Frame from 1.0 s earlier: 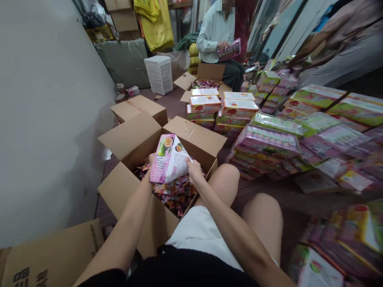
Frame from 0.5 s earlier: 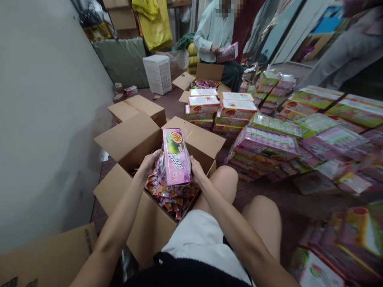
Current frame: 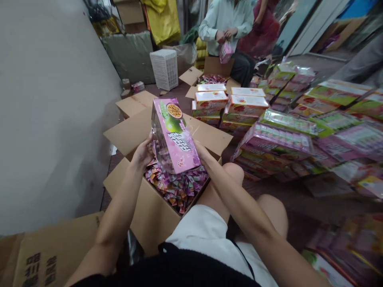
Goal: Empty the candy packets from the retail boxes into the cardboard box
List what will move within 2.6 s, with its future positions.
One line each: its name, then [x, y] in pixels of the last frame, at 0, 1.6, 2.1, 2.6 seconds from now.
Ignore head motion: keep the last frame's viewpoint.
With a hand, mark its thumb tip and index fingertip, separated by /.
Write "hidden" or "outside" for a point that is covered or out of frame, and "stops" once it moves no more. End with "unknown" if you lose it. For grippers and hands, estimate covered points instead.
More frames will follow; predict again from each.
left hand: [152, 138]/[157, 139] [240, 179]/[231, 171] [265, 198]/[252, 190] [299, 214]/[280, 201]

